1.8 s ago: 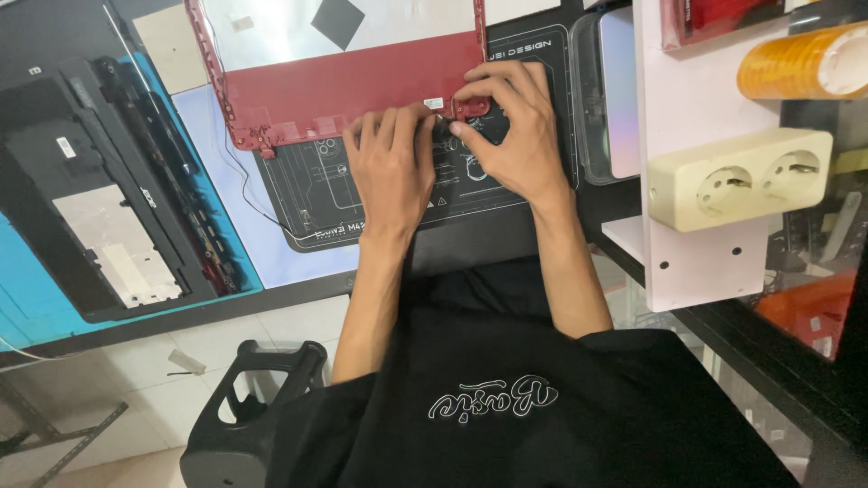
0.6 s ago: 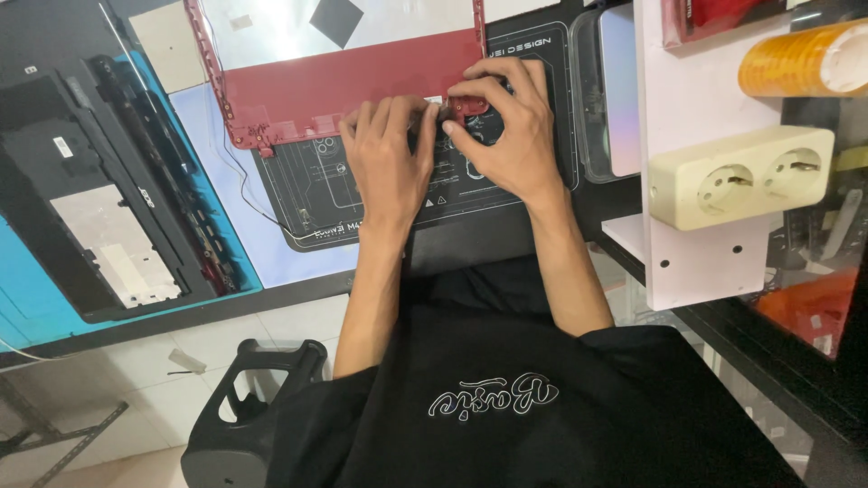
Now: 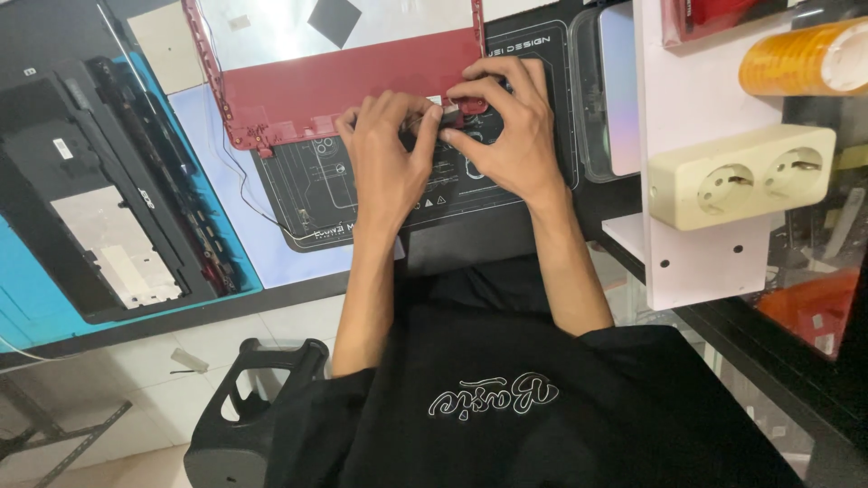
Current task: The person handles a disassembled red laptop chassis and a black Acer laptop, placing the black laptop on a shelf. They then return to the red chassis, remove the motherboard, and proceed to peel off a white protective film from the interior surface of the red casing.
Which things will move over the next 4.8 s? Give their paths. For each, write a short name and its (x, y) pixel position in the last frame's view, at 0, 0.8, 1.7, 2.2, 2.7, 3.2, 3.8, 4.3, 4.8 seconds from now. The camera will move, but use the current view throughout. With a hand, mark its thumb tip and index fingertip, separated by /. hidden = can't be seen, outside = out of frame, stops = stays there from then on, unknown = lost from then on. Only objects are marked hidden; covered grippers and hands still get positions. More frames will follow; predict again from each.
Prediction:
thin display cable with gold connector: (446, 118) (446, 118) (438, 111) (437, 110) (444, 126) (441, 124) (438, 122) (439, 124) (434, 138)
left hand: (436, 109)/(427, 115) (437, 116)/(431, 114) (436, 126)/(430, 122) (433, 124)/(432, 124) (432, 130)/(431, 121) (429, 128)/(430, 120) (428, 120)/(425, 113) (428, 120)/(424, 116) (419, 151)/(414, 144)
right hand: (447, 138)/(454, 95) (455, 127)/(463, 112) (456, 121)/(451, 97) (456, 122)/(446, 97) (464, 123)/(462, 112) (455, 131)/(459, 117) (456, 136)/(459, 128) (463, 132)/(453, 113) (458, 135)/(460, 126)

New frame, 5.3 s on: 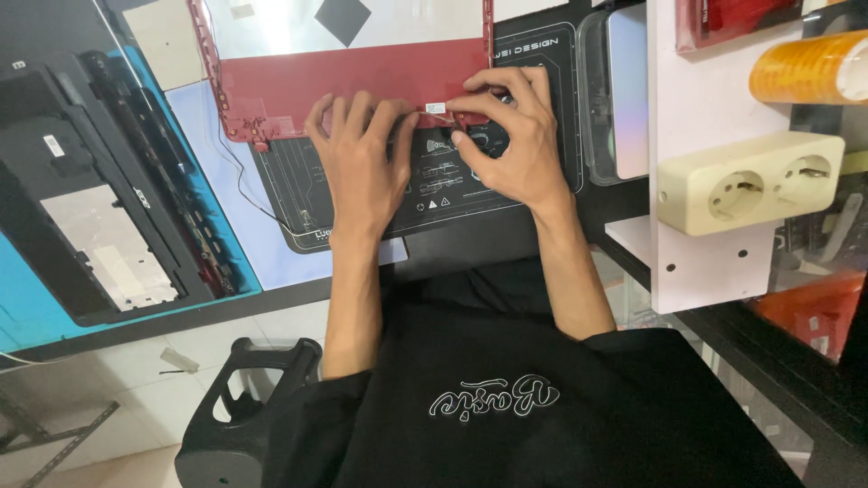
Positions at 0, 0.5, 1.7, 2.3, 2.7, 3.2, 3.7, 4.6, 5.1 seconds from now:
thin display cable with gold connector: (433, 118) (425, 112) (438, 121) (442, 124) (437, 128) (454, 134) (444, 132) (455, 134) (443, 134)
left hand: (411, 115)/(405, 110) (399, 110)/(393, 104) (430, 138)/(429, 117) (444, 143)/(441, 130) (454, 149)/(446, 131) (449, 150)/(446, 137) (444, 155)/(441, 140) (453, 158)/(450, 147) (424, 144)/(429, 137)
right hand: (461, 134)/(456, 110) (470, 132)/(452, 114) (468, 131)/(462, 119) (469, 129)/(465, 109) (470, 137)/(469, 123) (465, 131)/(461, 109) (460, 129)/(453, 113) (468, 121)/(458, 113) (467, 123)/(460, 114)

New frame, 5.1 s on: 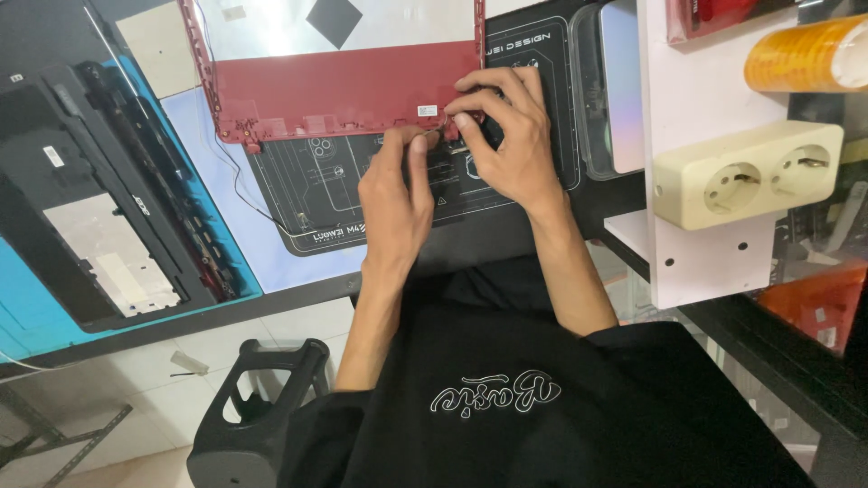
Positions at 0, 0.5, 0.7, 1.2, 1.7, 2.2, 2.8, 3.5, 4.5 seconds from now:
thin display cable with gold connector: (437, 130) (432, 122) (430, 121) (432, 122) (440, 127) (442, 126) (449, 128) (450, 128) (413, 121)
left hand: (418, 141)/(423, 134) (401, 129)/(414, 133) (394, 125)/(413, 128) (398, 119)/(417, 132) (427, 126)/(424, 120) (417, 131)/(428, 124) (428, 135)/(441, 125) (433, 122)/(438, 115) (440, 146)/(440, 131)
right hand: (461, 118)/(454, 110) (458, 127)/(453, 114) (453, 131)/(448, 114) (452, 133)/(455, 122) (457, 137)/(455, 126) (466, 124)/(456, 112) (469, 124)/(459, 114) (466, 133)/(459, 122) (464, 138)/(465, 124)

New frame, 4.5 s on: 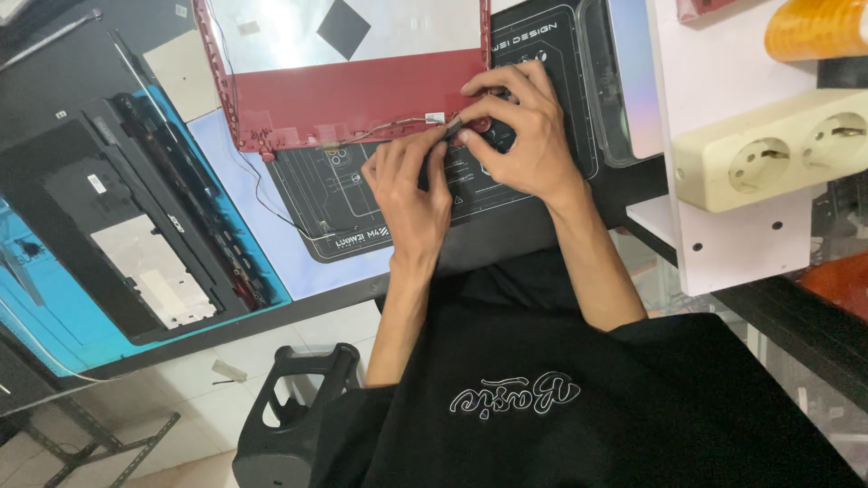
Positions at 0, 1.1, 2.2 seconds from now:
thin display cable with gold connector: (414, 123) (412, 115) (437, 134)
left hand: (441, 145)/(440, 131) (433, 160)/(423, 144) (426, 135)/(421, 127)

